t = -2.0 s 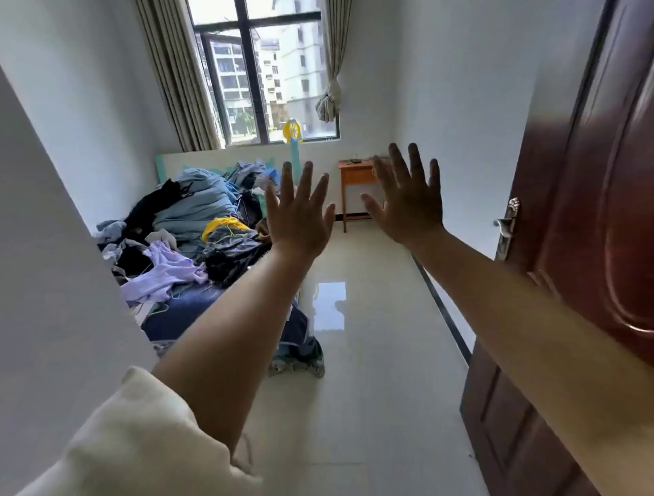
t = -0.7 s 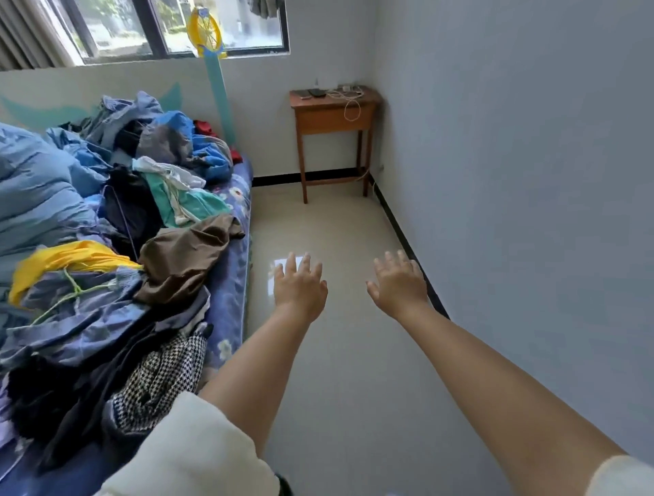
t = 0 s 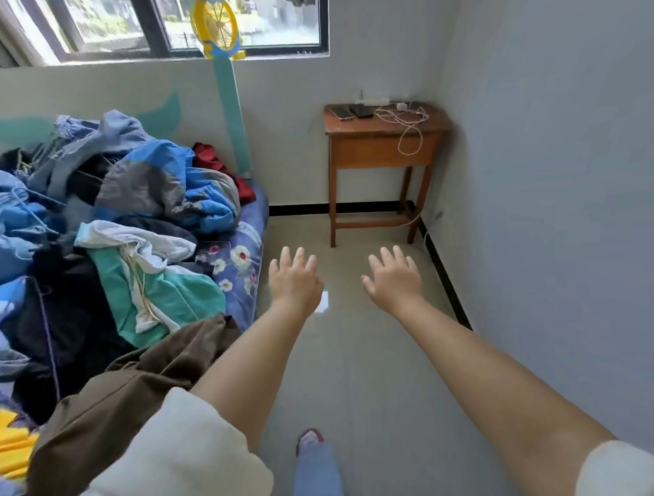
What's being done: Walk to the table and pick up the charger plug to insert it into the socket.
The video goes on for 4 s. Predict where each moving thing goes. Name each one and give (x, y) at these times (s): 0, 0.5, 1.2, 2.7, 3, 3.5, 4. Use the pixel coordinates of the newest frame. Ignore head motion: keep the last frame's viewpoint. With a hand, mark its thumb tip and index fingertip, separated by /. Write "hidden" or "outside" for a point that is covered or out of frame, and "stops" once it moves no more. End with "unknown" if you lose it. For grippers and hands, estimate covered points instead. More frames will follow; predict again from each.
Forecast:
white charger plug: (402, 106) (402, 106) (402, 106) (388, 110) (385, 101) (383, 102) (378, 99)
left hand: (318, 271)/(312, 249) (328, 172)/(322, 160) (331, 118)/(327, 115) (360, 110)/(356, 107) (360, 110)/(357, 106) (352, 105)/(349, 104) (349, 109)/(346, 109)
right hand: (363, 273)/(370, 253) (347, 172)/(357, 165) (355, 121)/(359, 117) (386, 109)/(385, 104) (387, 99)/(381, 99) (383, 101)/(382, 100) (375, 101)/(374, 102)

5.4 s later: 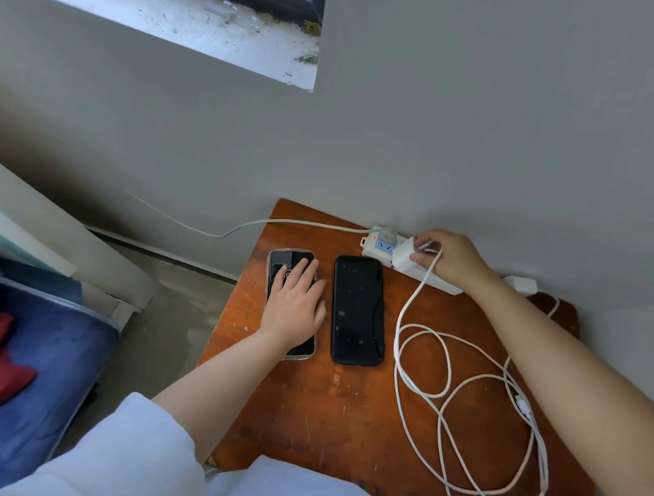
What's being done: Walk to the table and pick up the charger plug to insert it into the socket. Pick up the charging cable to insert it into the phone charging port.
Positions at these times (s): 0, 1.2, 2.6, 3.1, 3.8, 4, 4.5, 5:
white charger plug: (407, 254) (413, 240) stops
white charging cable: (419, 392) (418, 377) (417, 377) (416, 375) (412, 375) (412, 375) (460, 363) (450, 397)
left hand: (325, 295)/(324, 276) (324, 295)/(324, 273) (328, 294)/(316, 255) (325, 295)/(315, 256) (332, 317)/(334, 277) (354, 344)/(372, 315) (402, 365)/(401, 358) (421, 372)/(445, 341)
right hand: (411, 254)/(412, 246) (418, 243)/(419, 239) (416, 252)/(410, 235) (418, 252)/(409, 239) (439, 291)/(437, 245) (448, 383)/(453, 360) (499, 420)/(493, 414) (479, 418)/(467, 411)

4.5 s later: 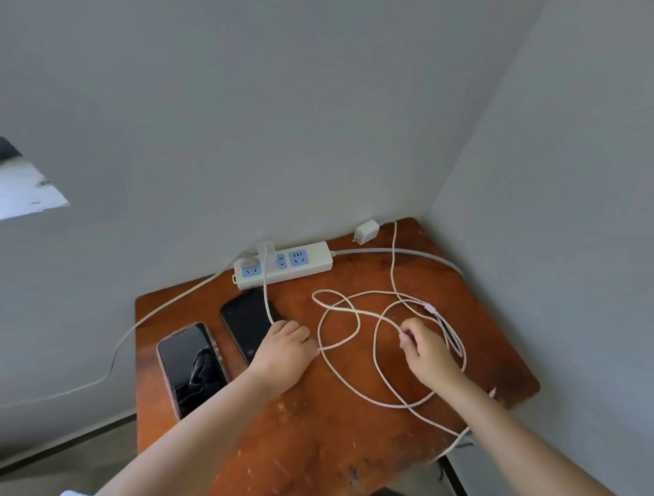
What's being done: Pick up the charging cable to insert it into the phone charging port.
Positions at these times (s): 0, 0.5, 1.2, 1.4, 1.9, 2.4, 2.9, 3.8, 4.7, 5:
white charging cable: (356, 314) (355, 345) (366, 340) (362, 347) (334, 331) (338, 335) (343, 336) (343, 335) (343, 346) (339, 343)
phone in black case: (250, 322) (250, 322) (250, 322) (250, 322) (266, 336) (266, 353) (281, 358) (285, 368) (287, 378) (284, 381)
left hand: (318, 350)/(317, 345) (328, 345)/(328, 308) (333, 345)/(334, 336) (331, 354)/(339, 336) (266, 392)/(288, 329) (278, 401)/(306, 335) (307, 397)/(304, 317) (312, 421)/(303, 344) (313, 429)/(309, 354) (320, 424)/(313, 347)
right hand: (402, 332)/(398, 330) (381, 343)/(373, 345) (434, 284)/(434, 270) (423, 274)/(424, 269) (344, 345)/(336, 345) (346, 356)/(336, 348) (341, 382)/(341, 375) (352, 384)/(357, 387) (354, 395)/(360, 398) (351, 408)/(357, 410)

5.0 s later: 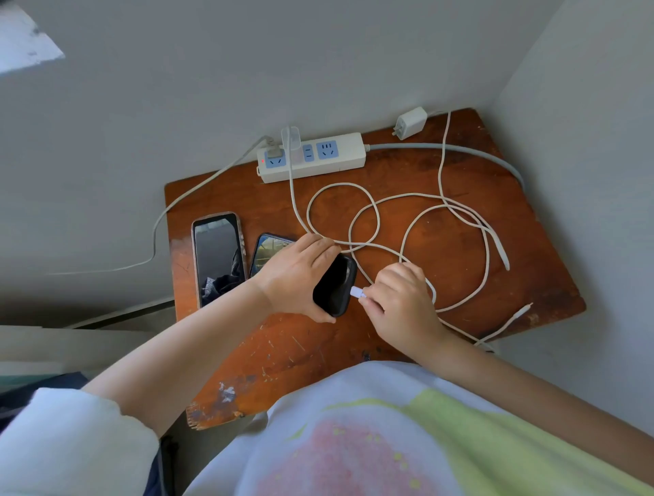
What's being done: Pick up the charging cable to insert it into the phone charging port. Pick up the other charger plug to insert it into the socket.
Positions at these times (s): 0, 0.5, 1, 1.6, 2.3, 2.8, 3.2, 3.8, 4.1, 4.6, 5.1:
white charger plug: (411, 123) (411, 123) (411, 123) (411, 123) (411, 123) (411, 123) (408, 128) (400, 139) (361, 144) (331, 141) (328, 142)
white charging cable: (448, 206) (448, 206) (448, 206) (448, 206) (448, 206) (448, 206) (448, 206) (435, 208) (437, 201) (413, 192) (408, 193)
phone in black case: (305, 274) (306, 275) (305, 271) (289, 261) (276, 245) stops
left hand: (336, 314)/(335, 244) (340, 314)/(338, 245) (341, 307)/(339, 238) (292, 309)/(334, 262) (313, 281)/(333, 262) (360, 223)/(339, 197) (360, 226)/(340, 197) (359, 226)/(340, 197) (351, 233)/(336, 199) (356, 243)/(337, 211) (357, 244)/(336, 213)
right hand: (368, 304)/(373, 305) (373, 295)/(377, 297) (376, 283)/(379, 290) (385, 288)/(380, 284) (400, 245)/(389, 242) (402, 188)/(397, 169) (423, 138)/(419, 114) (400, 155)/(396, 129) (366, 150)/(356, 129) (339, 122)/(312, 126) (339, 137)/(313, 137)

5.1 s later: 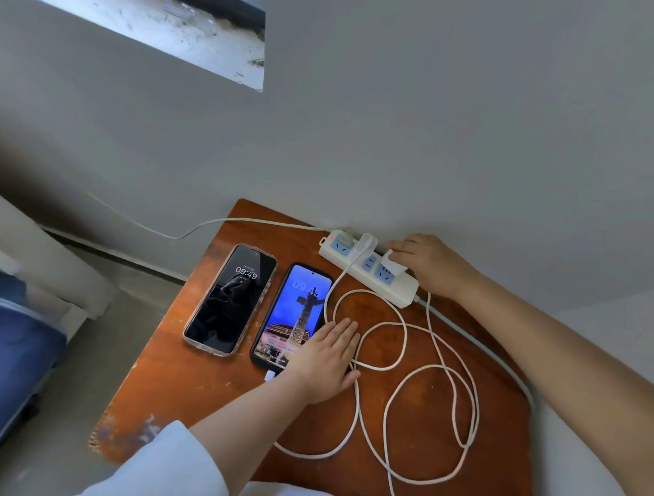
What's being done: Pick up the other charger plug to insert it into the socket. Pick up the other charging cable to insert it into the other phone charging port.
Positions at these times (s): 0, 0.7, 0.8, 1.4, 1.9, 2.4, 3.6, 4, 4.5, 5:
white charging cable: (443, 366) (448, 368) (446, 367) (448, 365) (446, 367) (430, 364) (471, 467) (473, 406) (439, 349) (405, 376)
left hand: (364, 367)/(363, 324) (364, 365)/(364, 323) (366, 365)/(364, 323) (366, 364)/(366, 323) (365, 368)/(364, 325) (363, 362)/(362, 321) (399, 451)/(421, 428) (316, 388)/(326, 370) (203, 323)/(258, 317) (213, 335)/(279, 313)
right hand: (407, 267)/(386, 252) (405, 258)/(398, 252) (401, 258)/(395, 251) (401, 268)/(400, 250) (395, 280)/(392, 252) (433, 372)/(433, 343) (469, 490)/(456, 475) (372, 414)/(369, 387) (322, 366)/(330, 347) (281, 367)/(283, 355)

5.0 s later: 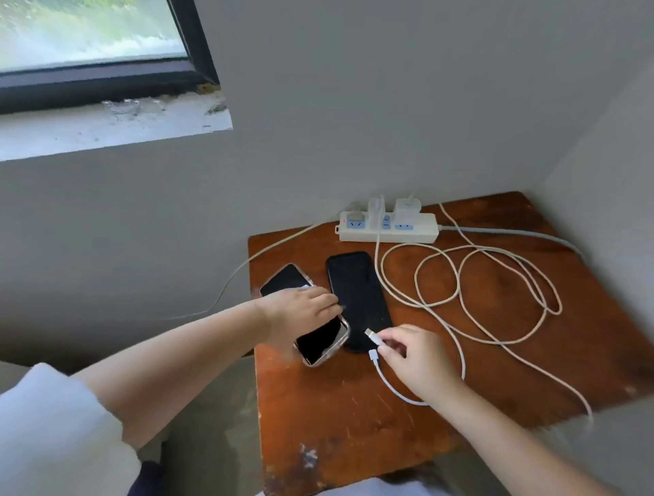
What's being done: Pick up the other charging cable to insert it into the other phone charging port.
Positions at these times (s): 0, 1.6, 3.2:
white charging cable: (480, 276) (471, 266) (478, 342)
phone in clear case: (305, 314) (308, 299) (300, 309)
left hand: (303, 352)/(344, 302) (330, 327)/(336, 260) (288, 332)/(330, 326)
right hand: (378, 338)/(372, 328) (364, 318)/(360, 320) (382, 357)/(399, 328)

